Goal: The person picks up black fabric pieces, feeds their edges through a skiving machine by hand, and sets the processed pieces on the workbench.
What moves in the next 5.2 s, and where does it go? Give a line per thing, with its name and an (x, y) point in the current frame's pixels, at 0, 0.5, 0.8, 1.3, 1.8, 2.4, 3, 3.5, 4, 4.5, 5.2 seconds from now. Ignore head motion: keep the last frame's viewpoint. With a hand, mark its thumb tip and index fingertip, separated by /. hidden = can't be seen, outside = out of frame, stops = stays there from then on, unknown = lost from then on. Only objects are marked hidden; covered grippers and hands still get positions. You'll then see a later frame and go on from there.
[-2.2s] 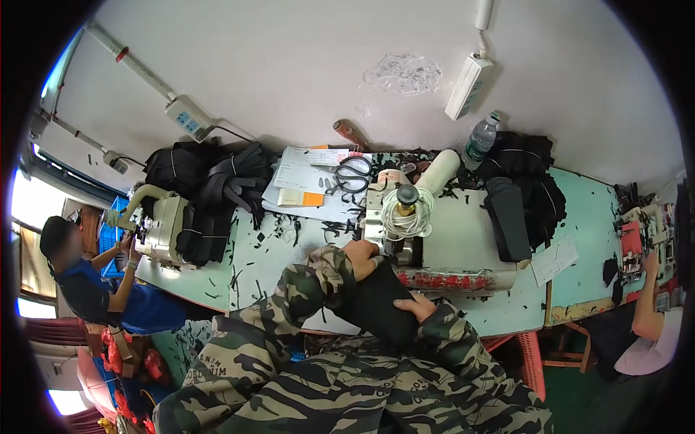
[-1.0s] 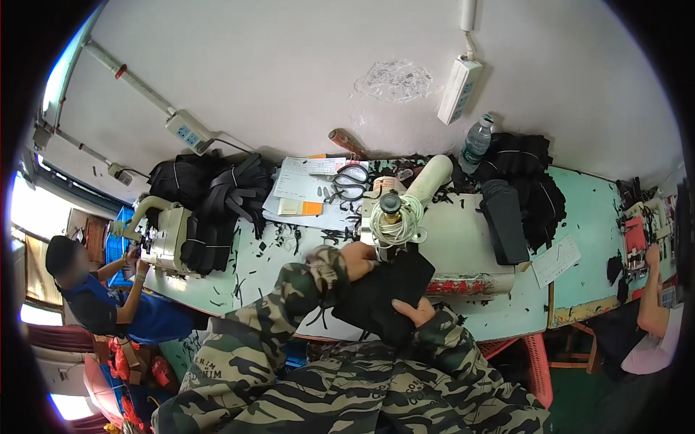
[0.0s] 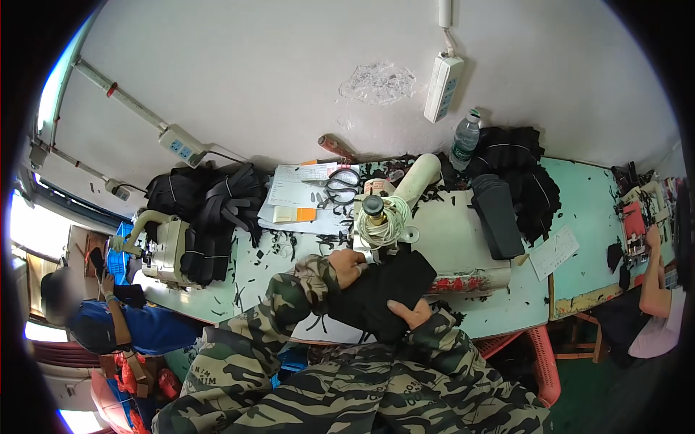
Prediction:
stack of black fabric pieces: (382, 296) (384, 296) (385, 297) (390, 297) (390, 297) (395, 297) (395, 293) (397, 291) (397, 294) (402, 303) (401, 294)
left hand: (363, 268)/(364, 265) (361, 268)/(361, 264) (367, 264)/(370, 260) (372, 265)/(375, 259) (372, 263)/(377, 255) (364, 272)/(370, 271) (370, 265)/(370, 267) (364, 269)/(368, 269) (364, 271)/(366, 276) (375, 272)/(374, 265) (365, 269)/(366, 266)
right hand: (391, 304)/(389, 290) (391, 304)/(391, 289) (392, 307)/(391, 291) (394, 307)/(394, 290) (396, 306)/(395, 290) (397, 307)/(395, 291) (396, 304)/(397, 285) (398, 302)/(398, 284) (400, 305)/(400, 286) (414, 306)/(408, 286) (402, 311)/(410, 285)

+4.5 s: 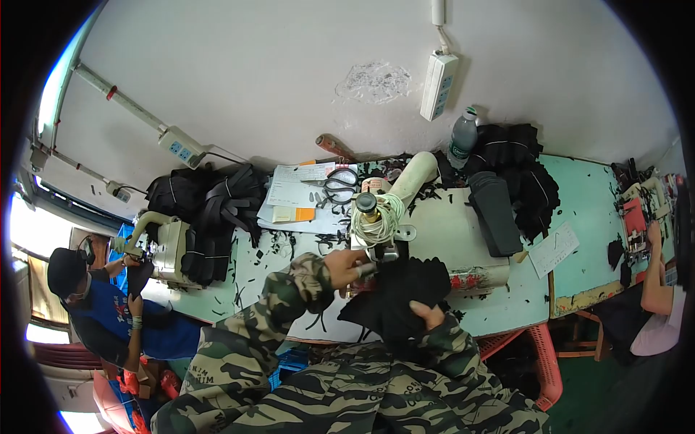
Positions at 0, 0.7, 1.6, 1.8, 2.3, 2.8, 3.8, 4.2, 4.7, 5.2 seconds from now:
stack of black fabric pieces: (400, 301) (399, 292) (396, 293) (399, 294) (403, 294) (402, 291) (405, 292) (406, 291) (424, 271) (488, 265)
left hand: (372, 270)/(372, 264) (362, 267)/(364, 264) (369, 262)/(370, 258) (365, 271)/(370, 275) (366, 270)/(374, 267) (370, 266)/(374, 270) (360, 272)/(366, 275) (369, 262)/(368, 260) (440, 316)/(441, 273) (459, 273)/(489, 265)
right hand: (412, 304)/(406, 284) (400, 309)/(408, 283) (399, 307)/(400, 288) (402, 310)/(404, 289) (404, 309)/(405, 291) (405, 307)/(405, 288) (403, 312)/(408, 287) (402, 310)/(404, 291) (434, 311)/(458, 277) (473, 319)/(497, 288)

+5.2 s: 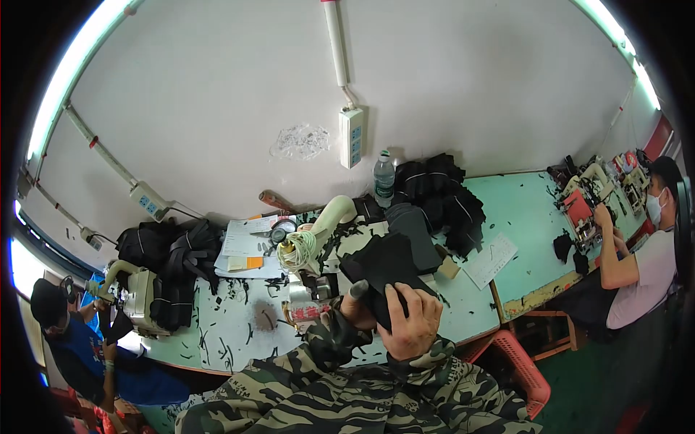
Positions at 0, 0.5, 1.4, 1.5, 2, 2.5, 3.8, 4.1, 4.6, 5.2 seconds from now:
stack of black fabric pieces: (388, 273) (405, 285) (436, 212) (442, 204) (431, 240) (348, 375) (255, 395) outside hidden hidden
left hand: (362, 284)/(395, 276) (377, 270)/(407, 262) (431, 272)/(419, 231) (442, 273)/(430, 226) (428, 269)/(412, 248) (232, 292)/(229, 292) (261, 414)/(247, 407) outside (196, 372)/(199, 372) (177, 301)/(170, 298)
right hand: (385, 321)/(393, 289) (416, 283)/(420, 265) (427, 233)/(441, 213) (440, 204)/(437, 186) (440, 242)/(430, 233) (369, 293)/(380, 268) (264, 398)/(253, 386) (264, 406)/(253, 389) outside (159, 389)/(161, 387)

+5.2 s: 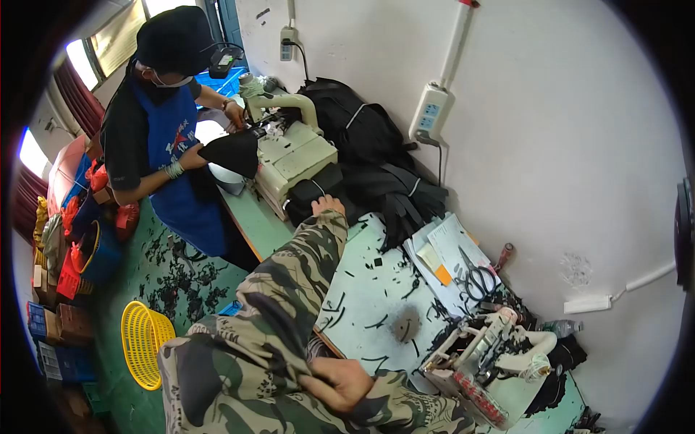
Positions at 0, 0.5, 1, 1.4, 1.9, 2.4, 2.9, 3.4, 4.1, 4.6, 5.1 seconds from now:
stack of black fabric pieces: (324, 202) (365, 228) (424, 345) (405, 349) (418, 369) (461, 407) (529, 402) (507, 418) (405, 344) (440, 394) (422, 381)
small stack of black fabric pieces: hidden hidden hidden hidden hidden hidden hidden hidden (390, 362) (405, 342) (405, 342)
long black fabric strip: hidden hidden hidden hidden hidden hidden (302, 247) (302, 247) (302, 247) (302, 247) (323, 242)
white rubber band: hidden hidden (430, 346) (405, 267) hidden hidden hidden hidden hidden hidden hidden
left hand: (340, 215)/(333, 202) (373, 234)/(368, 216) (415, 343)/(422, 330) (408, 267)/(405, 264) (419, 386)/(430, 345) (476, 411)/(486, 388) (542, 408)/(554, 382) (510, 425)/(521, 395) (405, 343)/(409, 322) (434, 376)/(439, 363) (328, 241)/(327, 234)
right hand: (306, 379)/(306, 372) (386, 343)/(394, 325) (420, 357)/(419, 340) (397, 372)/(421, 357) (426, 395)/(448, 380) outside/(492, 419) (521, 423)/(545, 402) outside/(515, 413) (394, 358)/(417, 347) (441, 405)/(446, 383) (422, 389)/(423, 374)

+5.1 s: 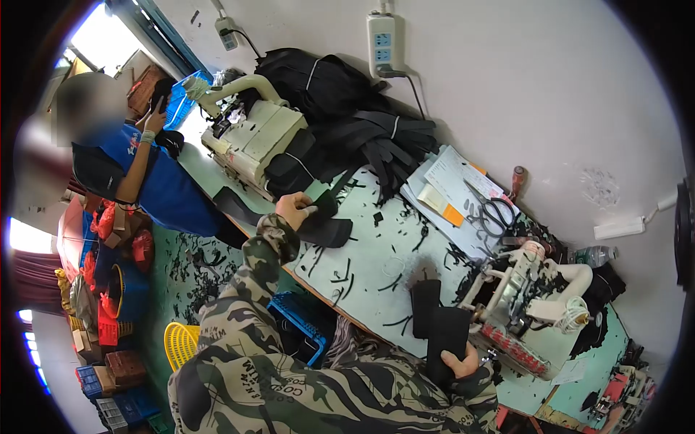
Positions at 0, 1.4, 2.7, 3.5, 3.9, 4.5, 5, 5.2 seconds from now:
stack of black fabric pieces: (447, 343) (418, 321) (425, 329) (487, 366) (483, 361) (495, 355) stops
long black fabric strip: (315, 212) (317, 292) (311, 224) (307, 227) stops
left hand: (314, 210)/(311, 204) (322, 275)/(323, 271) (326, 217)/(326, 208) (507, 353)/(523, 319) (495, 331)/(493, 325) (505, 331)/(503, 328) (514, 326)/(510, 320) (501, 323)/(498, 317)
right hand: (444, 354)/(445, 335) (412, 331)/(419, 315) (419, 341)/(426, 321) (487, 386)/(483, 366) (495, 373)/(486, 362) (497, 368)/(489, 358) (495, 365)/(489, 355) (497, 361)/(491, 352)

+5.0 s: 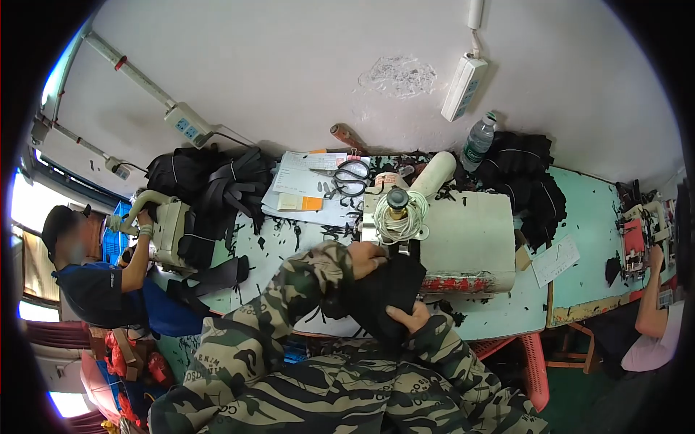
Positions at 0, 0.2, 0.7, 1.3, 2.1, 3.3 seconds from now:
stack of black fabric pieces: (386, 298) (383, 296) (388, 292) (395, 289) (393, 290) (403, 289)
left hand: (383, 263)/(385, 259) (369, 267)/(371, 263) (371, 269)/(374, 266) (371, 262)/(368, 260) (367, 271)/(372, 268) (378, 260)/(379, 256)
right hand: (391, 309)/(387, 303) (392, 304)/(388, 298) (394, 302)/(392, 296) (397, 299)/(397, 291) (395, 300)/(395, 293) (406, 297)/(405, 291)

